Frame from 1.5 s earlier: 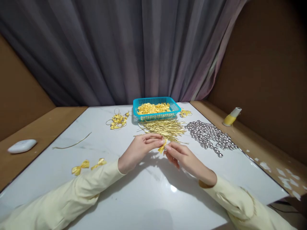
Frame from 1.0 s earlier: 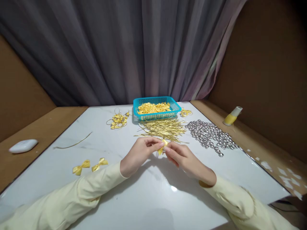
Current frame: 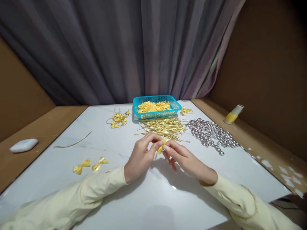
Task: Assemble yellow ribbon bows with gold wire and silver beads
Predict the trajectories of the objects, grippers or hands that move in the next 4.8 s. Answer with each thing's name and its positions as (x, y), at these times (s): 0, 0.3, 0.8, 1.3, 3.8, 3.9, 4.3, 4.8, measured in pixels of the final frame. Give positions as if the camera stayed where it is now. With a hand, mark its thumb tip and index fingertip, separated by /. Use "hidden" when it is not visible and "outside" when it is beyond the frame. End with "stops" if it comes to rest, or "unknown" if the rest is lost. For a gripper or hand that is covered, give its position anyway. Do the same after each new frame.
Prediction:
yellow ribbon bow with silver bead: (162, 146) (165, 144) (164, 144) (178, 113) (181, 111) (181, 111) (182, 120) (182, 120)
left hand: (162, 140)/(163, 145) (166, 141)/(166, 142) (166, 141)/(167, 149) (181, 110)/(178, 115) (188, 108)/(188, 106) (190, 107)/(189, 105) (193, 93)/(190, 93) (131, 197)/(141, 190)
right hand: (166, 147)/(166, 156) (169, 144)/(169, 153) (169, 146)/(167, 152) (206, 116)/(204, 116) (217, 112)/(215, 108) (217, 113)/(215, 109) (217, 115)/(214, 111) (188, 129)/(188, 132)

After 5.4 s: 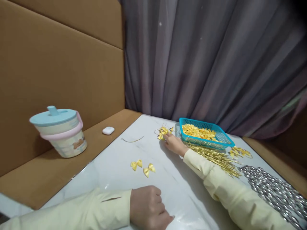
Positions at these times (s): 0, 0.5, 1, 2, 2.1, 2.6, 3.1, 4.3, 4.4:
plain yellow ribbon bow: (149, 169) (149, 169) (149, 169) (149, 169) (149, 169) (149, 169) (157, 168) (176, 192) (177, 194)
left hand: (171, 218)/(157, 218) (168, 210)/(156, 212) (168, 207)/(156, 210) (168, 207)/(157, 209) (168, 207)/(156, 209) (168, 207)/(158, 209) (166, 191)/(158, 197) (173, 196)/(173, 190) (173, 196)/(173, 190)
right hand: (167, 142)/(164, 141) (166, 128)/(165, 127) (163, 134)/(164, 132) unknown

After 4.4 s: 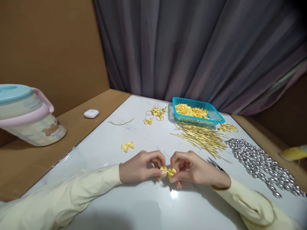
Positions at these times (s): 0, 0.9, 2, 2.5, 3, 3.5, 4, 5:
plain yellow ribbon bow: (168, 172) (168, 176) (168, 178) (167, 181) (167, 179) (167, 164) (167, 156) (167, 157)
left hand: (164, 175)/(164, 170) (165, 188)/(163, 175) (167, 179)/(163, 177) (167, 182)/(163, 179) (166, 180)/(161, 177) (166, 166)/(160, 168) (165, 159)/(162, 162) (165, 159)/(163, 161)
right hand: (172, 181)/(176, 172) (175, 189)/(177, 173) (175, 177)/(175, 173) (173, 181)/(175, 179) (174, 180)/(175, 180) (207, 138)/(206, 140) (199, 148)/(201, 148) (201, 140)/(203, 143)

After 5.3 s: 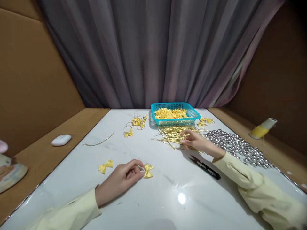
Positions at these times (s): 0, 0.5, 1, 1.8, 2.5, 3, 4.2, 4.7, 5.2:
gold wire strand: (177, 142) (181, 149) (184, 158) (181, 146) (195, 150) (196, 155) (199, 153) (199, 150) (198, 147)
left hand: (144, 172)/(145, 170) (188, 167)/(185, 156) (191, 145)/(195, 161) (182, 135)/(178, 152) (200, 146)/(199, 155) (201, 153)/(197, 164) (204, 151)/(199, 158) (201, 146)/(200, 154) (198, 148)/(199, 154)
right hand: (180, 140)/(182, 137) (185, 154)/(184, 144) (197, 135)/(197, 143) (190, 152)/(192, 161) (200, 155)/(205, 165) (203, 159)/(205, 167) (202, 158)/(195, 158) (199, 152)/(203, 159) (202, 152)/(194, 149)

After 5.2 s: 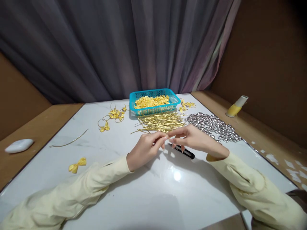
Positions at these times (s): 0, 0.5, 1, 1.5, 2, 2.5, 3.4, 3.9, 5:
left hand: (166, 138)/(169, 143) (164, 139)/(167, 144) (165, 138)/(165, 146) (168, 137)/(165, 147) (169, 140)/(166, 150) (168, 140)/(165, 151) (167, 142)/(167, 150) (169, 142)/(169, 150) (170, 143)/(169, 150)
right hand: (171, 141)/(165, 139) (170, 142)/(164, 142) (171, 137)/(168, 142) (174, 136)/(168, 137) (176, 137)/(168, 139) (171, 138)/(170, 137) (169, 138)/(170, 141) stops

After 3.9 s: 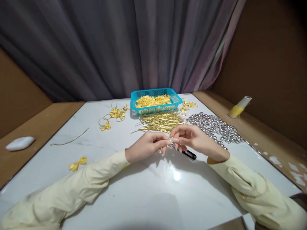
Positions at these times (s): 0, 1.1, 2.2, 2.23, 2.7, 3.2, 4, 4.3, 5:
left hand: (171, 142)/(170, 150) (172, 143)/(171, 151) (171, 142)/(173, 147) (171, 142)/(173, 147) (171, 143)/(176, 145) (171, 141)/(174, 146) (171, 138)/(169, 149) (171, 137)/(172, 144) (171, 139)/(171, 144)
right hand: (171, 140)/(171, 140) (171, 140)/(172, 142) (173, 134)/(175, 141) (173, 133)/(175, 141) (171, 139)/(173, 142) (172, 135)/(173, 138) (174, 139)/(176, 136) (176, 134)/(174, 133) (171, 145)/(174, 143)

